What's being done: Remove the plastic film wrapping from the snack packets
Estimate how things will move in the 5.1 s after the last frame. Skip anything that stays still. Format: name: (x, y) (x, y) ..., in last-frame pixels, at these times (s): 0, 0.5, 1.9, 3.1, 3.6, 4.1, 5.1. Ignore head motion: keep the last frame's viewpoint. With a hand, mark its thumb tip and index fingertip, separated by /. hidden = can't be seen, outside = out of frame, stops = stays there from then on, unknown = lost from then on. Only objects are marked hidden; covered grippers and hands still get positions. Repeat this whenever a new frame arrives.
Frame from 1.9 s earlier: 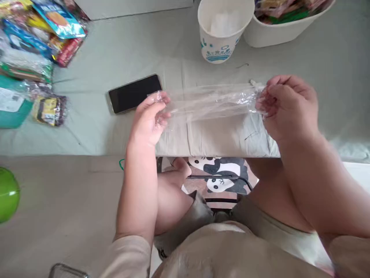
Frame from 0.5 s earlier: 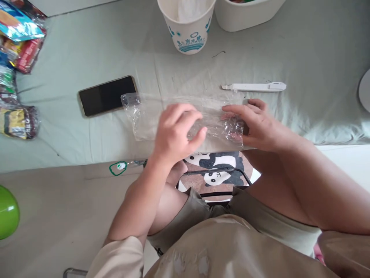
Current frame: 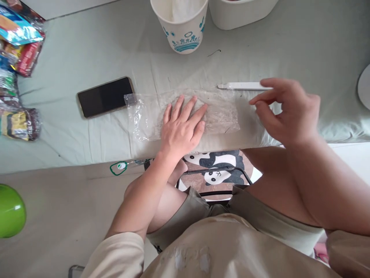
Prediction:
clear plastic film: (183, 116) (183, 117) (199, 111) (209, 143) (193, 118) (193, 118) (184, 118)
left hand: (204, 124)/(207, 107) (208, 130)/(206, 107) (185, 114)/(163, 88) unknown
right hand: (251, 108)/(241, 95) (231, 120)/(223, 118) (221, 89)/(224, 70) (225, 150)/(240, 75) (211, 113)/(222, 67) (211, 115)/(212, 89) (213, 107)/(200, 81)

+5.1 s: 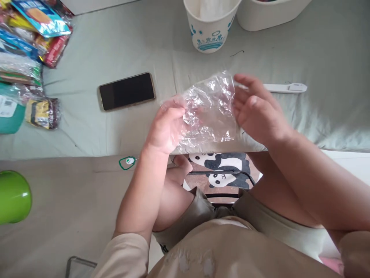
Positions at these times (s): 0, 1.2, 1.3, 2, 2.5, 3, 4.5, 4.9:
clear plastic film: (205, 114) (222, 96) (223, 100) (219, 119) (218, 117) (220, 119) (214, 101) (208, 103)
left hand: (192, 105)/(188, 111) (204, 102)/(199, 104) (206, 103)/(202, 105) (195, 106)/(194, 107) (205, 109)/(207, 91) (218, 120)/(222, 101) (210, 112)/(212, 100) (205, 98)/(203, 101)
right hand: (241, 104)/(225, 78) (246, 92)/(224, 96) (227, 106)/(223, 104) (246, 105)/(234, 129) (216, 134)/(222, 135) (220, 131)/(215, 126) (215, 110)/(209, 105) (213, 97)/(213, 99)

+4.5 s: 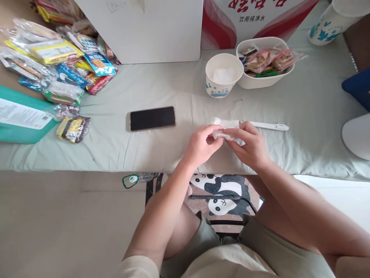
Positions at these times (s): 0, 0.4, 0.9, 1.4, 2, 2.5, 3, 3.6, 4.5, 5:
clear plastic film: (225, 130) (223, 132) (223, 68) hidden hidden hidden hidden hidden hidden hidden
clear plastic film wrapper: (73, 128) (73, 128) (73, 128) (73, 128) (73, 128) (81, 136) (200, 115) (227, 129) (227, 125) (231, 134)
yellow snack packet: (71, 128) (71, 128) (71, 128) (71, 128) (71, 128) (80, 136) (201, 113) hidden hidden hidden
white utility knife: (265, 125) (265, 125) (265, 125) (265, 125) (265, 125) (265, 125) (265, 125) (263, 124) (277, 137) (269, 145)
left hand: (222, 138)/(224, 130) (222, 129)/(218, 130) (218, 129)/(215, 132) (177, 113)/(181, 121) (92, 134)/(105, 148) (85, 135)/(106, 148) (148, 109)/(154, 130) (224, 139)/(227, 121) (230, 130)/(220, 116) (232, 126)/(228, 119)
right hand: (227, 137)/(221, 133) (227, 128)/(225, 129) (228, 72)/(230, 63) unknown

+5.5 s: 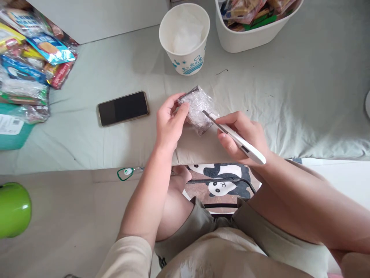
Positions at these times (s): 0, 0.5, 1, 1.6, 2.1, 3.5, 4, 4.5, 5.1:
clear plastic film wrapper: (198, 109) (185, 110) (211, 124) (213, 122) (203, 123) (196, 122) (186, 121) (187, 116) (206, 110)
yellow snack packet: hidden hidden hidden hidden hidden hidden (179, 130) (198, 113) (202, 119)
brown snack packet: (198, 109) (185, 109) (210, 125) (215, 122) (209, 127) (201, 128) (186, 122) (191, 119) (218, 115)
white utility knife: (235, 137) (242, 128) (256, 110) (264, 104) stops
left hand: (189, 102)/(187, 95) (167, 93)/(164, 90) (206, 118)/(203, 117) (203, 126)/(207, 126) (175, 100)/(176, 107) (187, 101)/(179, 97) (164, 95)/(154, 93) unknown
right hand: (217, 135)/(216, 126) (231, 124)/(224, 115) (254, 106)/(245, 98) (220, 139)/(211, 113) (216, 141)/(209, 111) (215, 127)/(215, 130) (221, 150)/(207, 146) (215, 140)/(202, 125) (204, 163)/(198, 161)

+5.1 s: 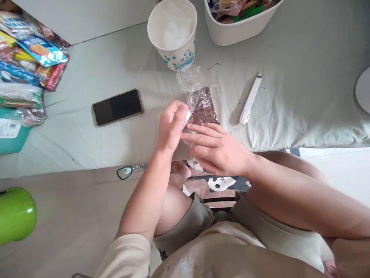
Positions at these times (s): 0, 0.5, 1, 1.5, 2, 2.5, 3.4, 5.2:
clear plastic film wrapper: (195, 104) (187, 123) (190, 122) (186, 122) (195, 118) (193, 111) stops
yellow snack packet: (191, 112) (194, 117) (192, 111) (192, 118) (192, 118) (192, 118) (189, 120) outside
brown snack packet: (203, 107) (201, 103) (202, 106) (203, 106) (203, 106) (203, 106) (199, 99) outside
left hand: (187, 103)/(186, 115) (174, 106)/(171, 112) (184, 114)/(170, 99) (156, 88)/(163, 110) (146, 95)/(147, 102) (188, 113)/(182, 95) (181, 127)/(181, 106) (189, 111)/(189, 103)
right hand: (197, 157)/(192, 156) (207, 114)/(193, 108) (194, 122)/(197, 111) (216, 115)/(212, 115) (249, 103)/(246, 96) (215, 103)/(215, 82) (190, 130)/(187, 108) outside

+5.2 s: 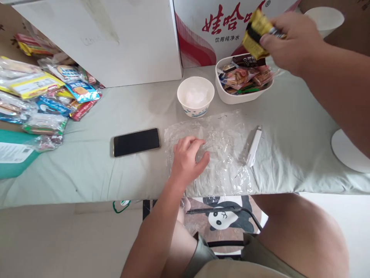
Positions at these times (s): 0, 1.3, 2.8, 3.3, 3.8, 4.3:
clear plastic film wrapper: (213, 153) (213, 153) (223, 162) (219, 144) (207, 171) (230, 173)
yellow snack packet: (258, 34) (245, 83) stops
left hand: (205, 151)/(205, 144) (200, 148)/(201, 142) (189, 144)/(181, 136) (191, 151)/(182, 141) (163, 172)/(151, 150) (183, 154)/(178, 142)
right hand: (259, 42)/(256, 39) (270, 91)/(263, 90) (256, 130)/(257, 123) (242, 141)/(251, 115) (221, 164)/(221, 135) (256, 149)/(258, 133)

